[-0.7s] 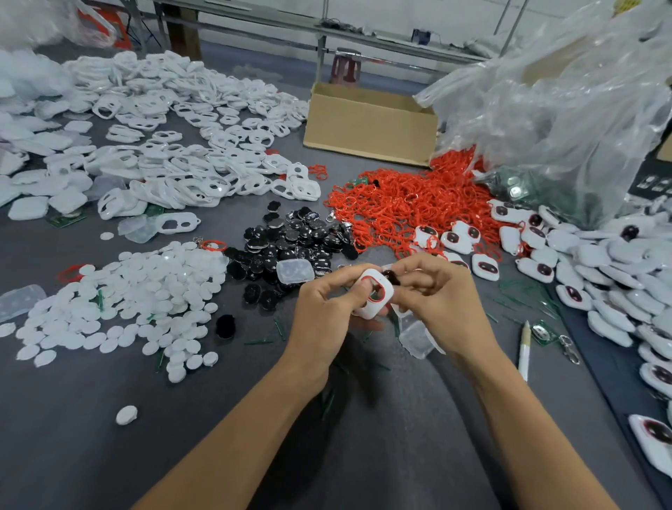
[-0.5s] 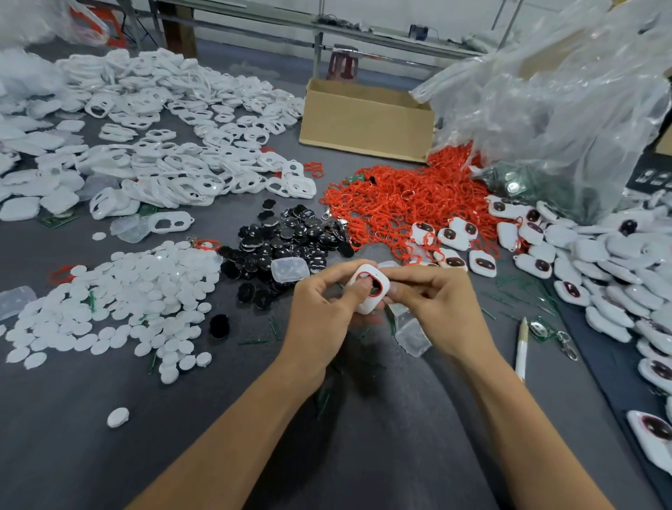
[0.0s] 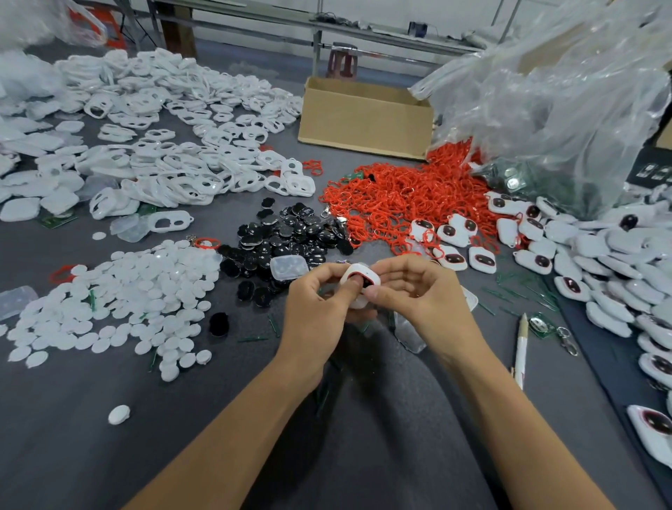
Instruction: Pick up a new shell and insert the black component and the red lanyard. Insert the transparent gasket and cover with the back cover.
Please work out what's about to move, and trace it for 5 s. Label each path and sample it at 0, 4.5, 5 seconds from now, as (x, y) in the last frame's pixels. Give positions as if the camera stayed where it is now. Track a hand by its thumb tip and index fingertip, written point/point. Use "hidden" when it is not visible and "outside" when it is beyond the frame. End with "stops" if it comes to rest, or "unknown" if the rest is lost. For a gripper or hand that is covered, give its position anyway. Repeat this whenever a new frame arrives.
white plastic front shell: (359, 282) (372, 297) (369, 295)
right hand: (364, 290)/(370, 271) (376, 295)/(365, 291) (373, 292)/(361, 284)

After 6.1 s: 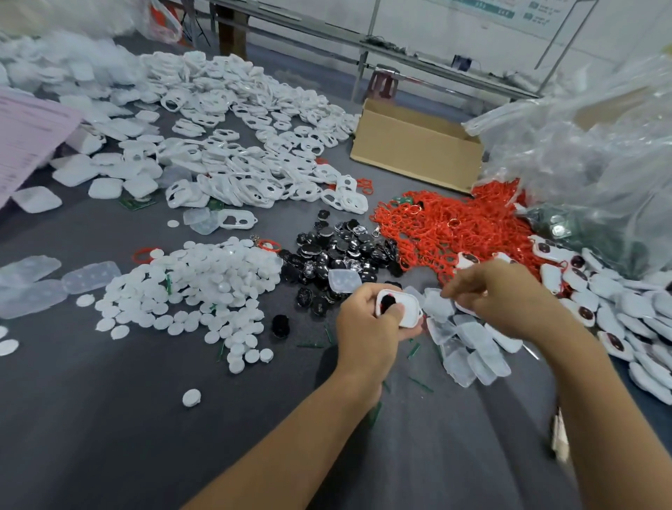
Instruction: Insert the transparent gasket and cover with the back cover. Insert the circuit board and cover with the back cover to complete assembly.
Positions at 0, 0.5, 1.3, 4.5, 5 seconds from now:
white plastic front shell: (399, 308) (398, 308) (415, 314) hidden hidden
black oval component: (387, 304) (387, 303) (406, 312) hidden hidden
transparent gasket: hidden (441, 331) (419, 314) hidden hidden
left hand: (398, 311)/(405, 300) (397, 310)/(405, 298) (396, 285)/(424, 297) unknown
right hand: (466, 298)/(443, 301) (446, 328)/(451, 298) (436, 314)/(442, 308) (228, 215)/(224, 207) (218, 210)/(221, 206)

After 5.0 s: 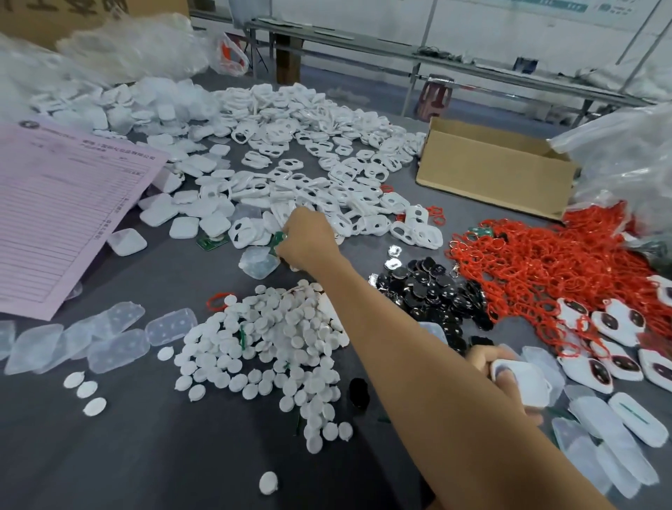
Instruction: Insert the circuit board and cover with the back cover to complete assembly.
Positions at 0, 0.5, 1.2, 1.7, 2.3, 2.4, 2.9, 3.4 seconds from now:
green circuit board: (278, 241) (451, 245) (569, 374) (528, 387) stops
right hand: (286, 247)/(289, 242) (456, 247)/(456, 233) (562, 389)/(581, 360) (527, 396)/(536, 369) (523, 391)/(535, 374) (524, 391)/(535, 376) stops

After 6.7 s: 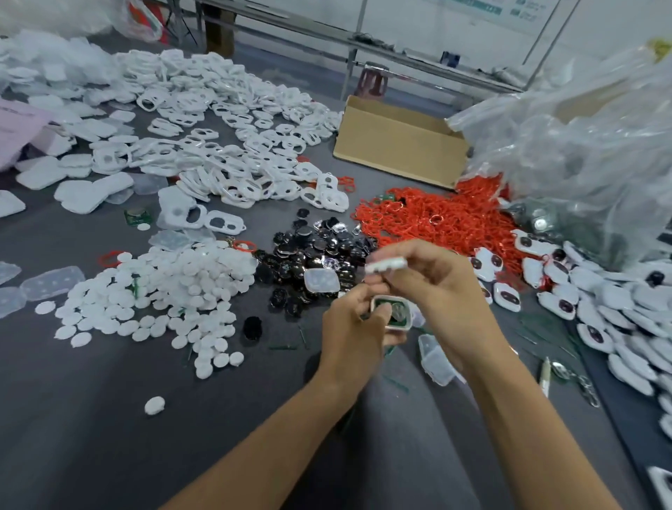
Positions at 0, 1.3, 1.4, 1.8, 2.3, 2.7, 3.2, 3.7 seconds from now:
white plastic front shell: (392, 312) (389, 314) (389, 313) (388, 314) (395, 317) (398, 315) (410, 320) (415, 308)
white plastic back cover: (385, 265) (397, 300) (404, 295) (393, 309) (397, 314) (398, 314) (410, 319) (415, 306)
left hand: (394, 300)/(406, 293) (392, 300)/(394, 289) (391, 299)/(394, 288) (376, 292)/(393, 293) (394, 296)/(403, 293) (402, 297)/(413, 288) (410, 302)/(438, 287) (421, 309)/(418, 295)
right hand: (382, 272)/(375, 264) (396, 311)/(397, 280) (401, 307)/(404, 274) (390, 322)/(385, 292) (391, 329)/(393, 294) (405, 307)/(398, 294) (411, 311)/(407, 319) (423, 294)/(409, 293)

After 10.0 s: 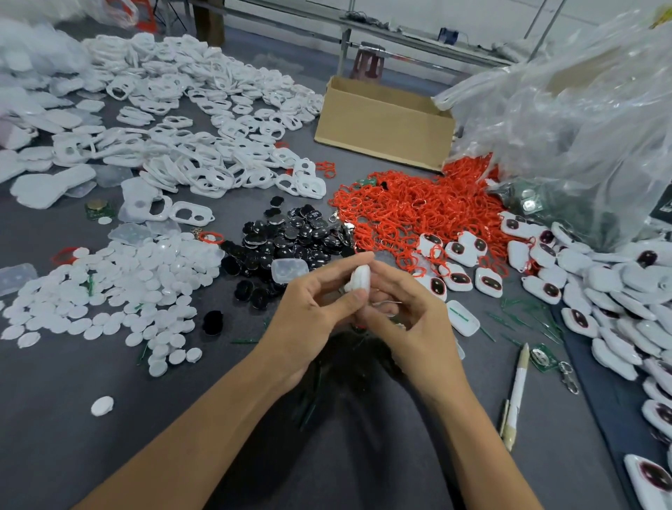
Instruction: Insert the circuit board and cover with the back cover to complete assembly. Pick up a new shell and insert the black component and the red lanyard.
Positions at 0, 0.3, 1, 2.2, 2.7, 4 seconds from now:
white plastic front shell: (359, 282) (360, 295) (355, 305) (338, 302) (342, 308) (358, 293)
black oval component: hidden hidden hidden (340, 289) (345, 297) (356, 286)
white plastic back cover: (361, 282) (362, 295) (358, 305) hidden hidden hidden
right hand: (357, 308)/(364, 261) (345, 320)/(362, 277) (357, 314)/(342, 279) (341, 305)/(328, 272) (333, 317)/(325, 282) (364, 296)/(355, 299)

